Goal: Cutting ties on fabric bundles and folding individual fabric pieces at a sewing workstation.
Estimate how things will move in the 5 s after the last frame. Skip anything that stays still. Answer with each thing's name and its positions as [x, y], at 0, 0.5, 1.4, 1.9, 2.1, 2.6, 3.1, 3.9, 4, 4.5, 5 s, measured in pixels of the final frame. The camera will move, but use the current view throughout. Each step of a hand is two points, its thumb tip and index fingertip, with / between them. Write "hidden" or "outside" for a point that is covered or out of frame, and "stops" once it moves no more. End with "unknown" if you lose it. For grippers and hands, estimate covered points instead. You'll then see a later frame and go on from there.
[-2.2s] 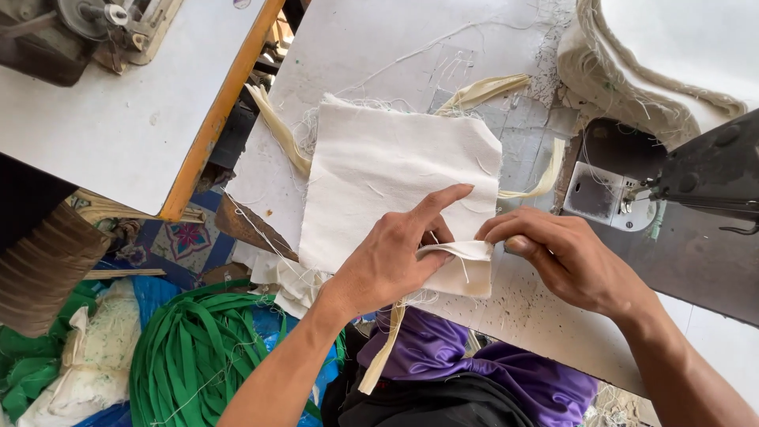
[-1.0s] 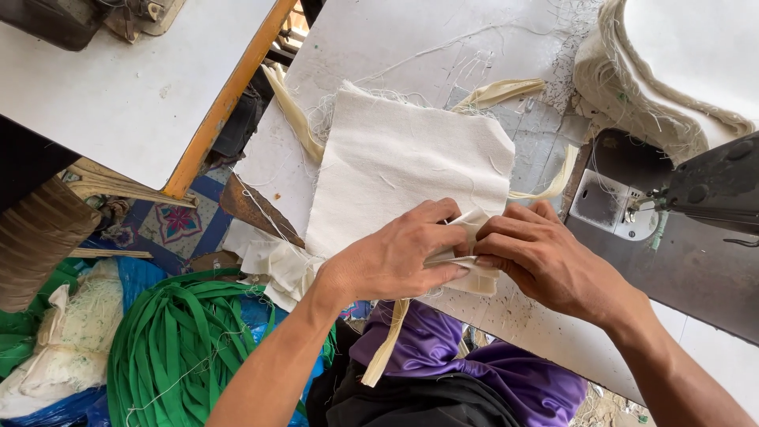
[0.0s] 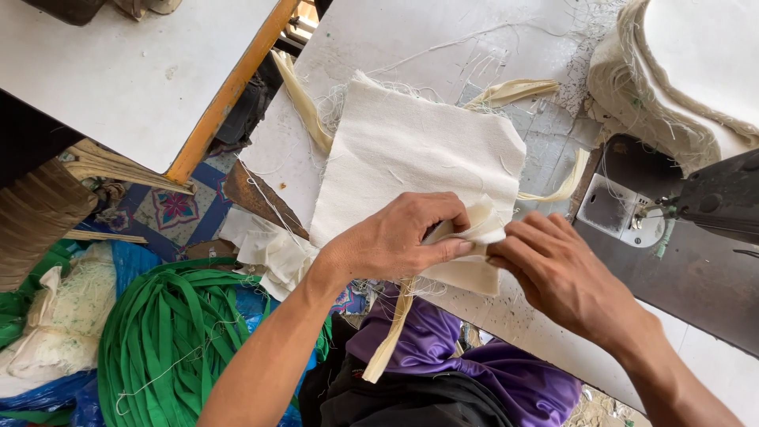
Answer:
left hand: [473, 249]/[460, 244] [441, 217]/[462, 233] [472, 239]/[461, 240] [453, 206]/[458, 203] [442, 228]/[461, 241] [458, 229]/[472, 235] [473, 240]/[482, 226] [475, 288]/[491, 242] [466, 261]/[477, 242] [444, 223]/[458, 239] [460, 244]/[471, 251]
right hand: [495, 261]/[488, 257] [477, 285]/[479, 277] [511, 254]/[519, 243] [477, 285]/[476, 272] [486, 262]/[479, 262] [474, 282]/[471, 268] [491, 241]/[488, 240] [484, 256]/[485, 256] [487, 250]/[484, 245] [477, 281]/[477, 277] [510, 244]/[492, 253]

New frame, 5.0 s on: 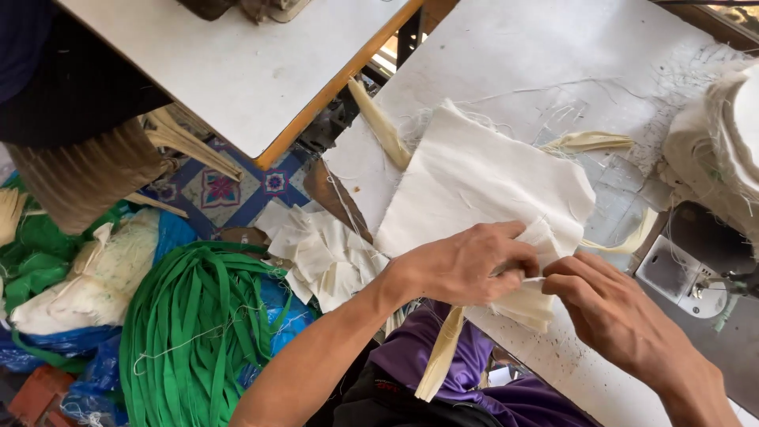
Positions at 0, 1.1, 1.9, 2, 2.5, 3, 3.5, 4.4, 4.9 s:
left hand: [518, 274]/[527, 283] [528, 264]/[513, 272] [533, 261]/[515, 257] [527, 254]/[522, 247] [513, 256]/[526, 270] [506, 255]/[520, 274] [526, 298]/[524, 278] [513, 254]/[524, 269] [513, 254]/[524, 270]
right hand: [564, 285]/[548, 289] [522, 326]/[520, 301] [531, 309]/[539, 294] [519, 322]/[526, 305] [525, 307]/[530, 304] [531, 304]/[516, 296] [551, 282]/[531, 272] [541, 297]/[527, 300] [532, 302]/[525, 302]

